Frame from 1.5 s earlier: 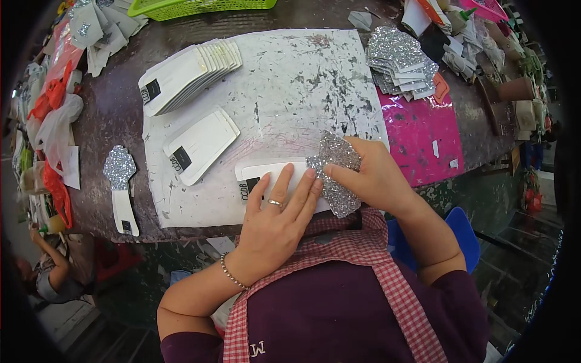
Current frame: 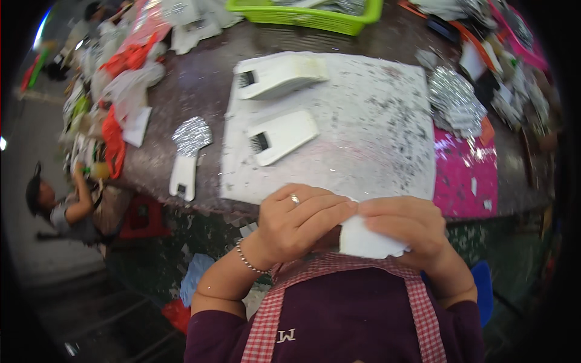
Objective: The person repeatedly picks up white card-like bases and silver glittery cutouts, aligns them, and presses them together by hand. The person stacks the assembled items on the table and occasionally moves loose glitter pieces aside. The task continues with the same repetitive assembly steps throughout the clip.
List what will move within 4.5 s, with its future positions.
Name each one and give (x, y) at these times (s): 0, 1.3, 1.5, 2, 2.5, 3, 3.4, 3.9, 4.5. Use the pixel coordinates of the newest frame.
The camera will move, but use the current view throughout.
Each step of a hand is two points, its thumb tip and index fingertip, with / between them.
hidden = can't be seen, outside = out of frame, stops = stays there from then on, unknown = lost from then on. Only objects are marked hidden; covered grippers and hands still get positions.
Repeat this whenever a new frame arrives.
silver glitter cutout: (370, 236) (194, 131) stops
white card base with black label: (284, 136) (284, 136) (291, 128) (293, 129) (298, 171) (352, 181) (365, 182) (347, 174) (347, 174)
silver glitter cutout: (451, 93) (451, 93) (451, 93) (451, 93) (451, 93) (445, 90) (463, 104) (421, 176) (366, 210)
left hand: (340, 215)/(350, 206) (228, 136)/(228, 126) (287, 128)/(277, 110) (293, 138)/(288, 133) (298, 184)/(285, 168) (349, 175)/(351, 150) (362, 188)/(365, 173) (398, 176)/(399, 172) (376, 184)/(387, 193)
right hand: (372, 247)/(367, 218) (373, 195)/(370, 189) (384, 197)/(381, 189) (385, 186)/(381, 178) (435, 158)/(435, 149) (443, 94)/(444, 62) (472, 100)/(480, 92) (440, 176)/(435, 168) (382, 213)/(382, 196)

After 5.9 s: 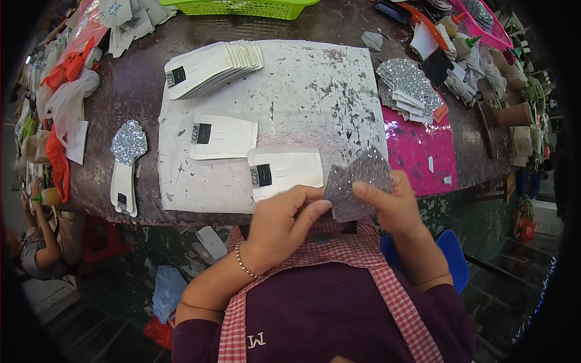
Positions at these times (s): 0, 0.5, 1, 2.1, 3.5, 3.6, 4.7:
white card base with black label: (286, 172) (288, 164) (287, 161) (313, 188) (122, 188) stops
silver glitter cutout: (358, 185) (345, 165) (343, 164) (355, 204) (127, 141) stops
white card base with black label: (223, 136) (223, 136) (223, 136) (223, 136) (233, 138) (233, 138) (226, 153)
left hand: (322, 207)/(319, 202) (294, 194)/(304, 179) (296, 193)/(308, 173) (303, 194)/(302, 187) (224, 141)/(229, 113) (224, 142)/(227, 113) (332, 151)/(332, 130)
right hand: (356, 185)/(346, 177) (339, 160)/(336, 150) (339, 160)/(337, 151) (360, 196)/(355, 163) (331, 181)/(331, 170) (331, 181)/(331, 171) (360, 112)/(386, 90)

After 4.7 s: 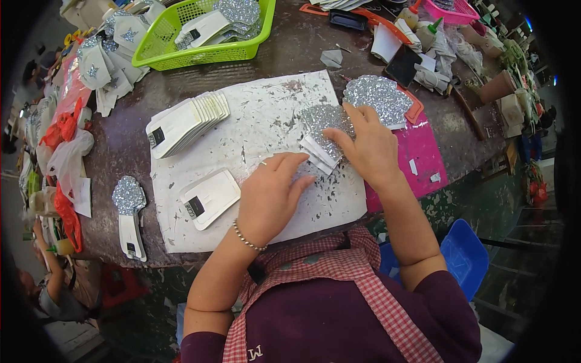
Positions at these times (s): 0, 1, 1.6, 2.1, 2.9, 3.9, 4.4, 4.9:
white card base with black label: (210, 198) (210, 198) (210, 198) (210, 198) (210, 191) (206, 193) (210, 198) (231, 208)
silver glitter cutout: (325, 127) (313, 207) (302, 273) (293, 250) (272, 162) (259, 166) (257, 172) (299, 192)
bunch of silver glitter cutouts: (325, 138) (332, 127) stops
left hand: (305, 181)/(302, 160) (288, 197)/(295, 204) (295, 233)/(312, 245) (286, 244)/(277, 228) (231, 203)/(228, 194) (235, 210)/(242, 183) (211, 199)/(213, 182) (245, 226)/(242, 215)
right hand: (328, 136)/(351, 107) (317, 210)/(313, 173) (314, 261)/(333, 270) (309, 243)/(310, 241) (264, 163)/(268, 151) (251, 169)/(258, 155) (253, 175)/(253, 155) (289, 187)/(289, 163)

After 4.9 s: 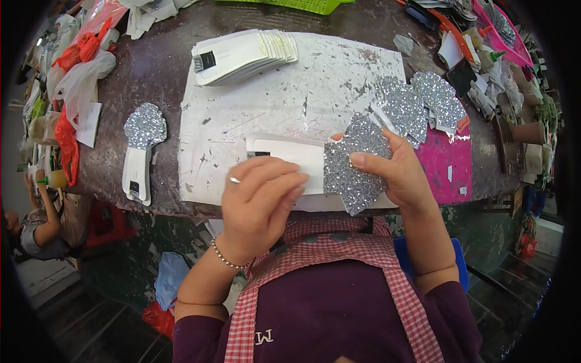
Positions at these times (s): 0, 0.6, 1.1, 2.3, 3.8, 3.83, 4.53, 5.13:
white card base with black label: (286, 162) (292, 163) (283, 164) (370, 167) hidden hidden (344, 139) (297, 158)
silver glitter cutout: (358, 163) (357, 162) (347, 180) (327, 216) (326, 250) (326, 250) (325, 211) (321, 218)
left hand: (294, 186)/(296, 172) (297, 203)/(319, 183) (305, 194)/(307, 181) (320, 210)/(321, 196) (328, 248)/(327, 239) (327, 247)/(328, 239) (304, 193)/(307, 177) (309, 200)/(300, 168)
right hand: (354, 155)/(350, 130) (352, 151)/(351, 134) (370, 174)/(338, 157) (352, 185)/(348, 160) (349, 245)/(358, 242) (349, 244)/(357, 241) (346, 200)/(339, 185) (333, 201)/(328, 166)

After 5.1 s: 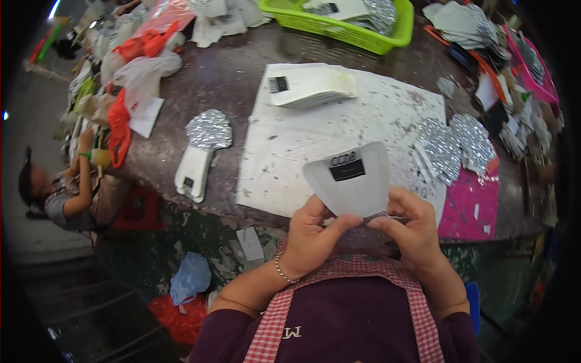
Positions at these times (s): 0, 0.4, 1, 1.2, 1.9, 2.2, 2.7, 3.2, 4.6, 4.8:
white card base with black label: (350, 181) (328, 240) (192, 172) stops
silver glitter cutout: (363, 234) (353, 250) (201, 133) stops
bunch of silver glitter cutouts: (438, 150) (438, 150) (438, 150) (433, 147) (437, 145) (438, 145) (432, 137) (436, 142) stops
silver glitter cutout: hidden hidden hidden hidden hidden hidden hidden (461, 125) (364, 240) (365, 260)
left hand: (355, 218)/(350, 191) (336, 246)/(336, 204) (181, 156)/(171, 147) (243, 155)/(235, 136) (419, 177)/(437, 151) (417, 174)/(427, 138) (415, 167)/(429, 141) (421, 181)/(434, 159) (373, 208)/(380, 218) (378, 223)/(380, 235)
right hand: (373, 221)/(373, 192) (354, 245)/(344, 222) (414, 201)/(423, 176) (427, 172)/(447, 146) (440, 168)/(442, 157) (430, 176)/(435, 166) (430, 177)/(433, 151) (476, 129)/(468, 128) (383, 247)/(390, 243) (384, 271)/(399, 268)

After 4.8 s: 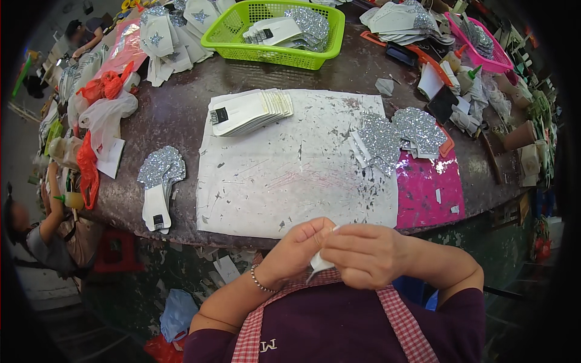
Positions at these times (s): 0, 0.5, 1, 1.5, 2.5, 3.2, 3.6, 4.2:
silver glitter cutout: (322, 263) (328, 241) (354, 202) (345, 197) (356, 204) (345, 199) (344, 203) (337, 199)
white card base with black label: (236, 111) (236, 111) (236, 111) (243, 109) (291, 204) (289, 201) (286, 202) (297, 211)
left hand: (329, 227)/(334, 238) (329, 241)/(328, 216) (327, 208)/(327, 202) (243, 114)/(235, 96) (294, 200)/(290, 182) (303, 222)/(305, 206) (301, 224)/(318, 203) (298, 207)/(312, 189)
right hand: (343, 270)/(357, 265) (341, 233)/(344, 224) (352, 199)/(341, 176) (346, 195)/(342, 182) (350, 198)/(348, 187) (334, 194)/(336, 186) (337, 195)/(338, 188) (331, 191)/(336, 185)

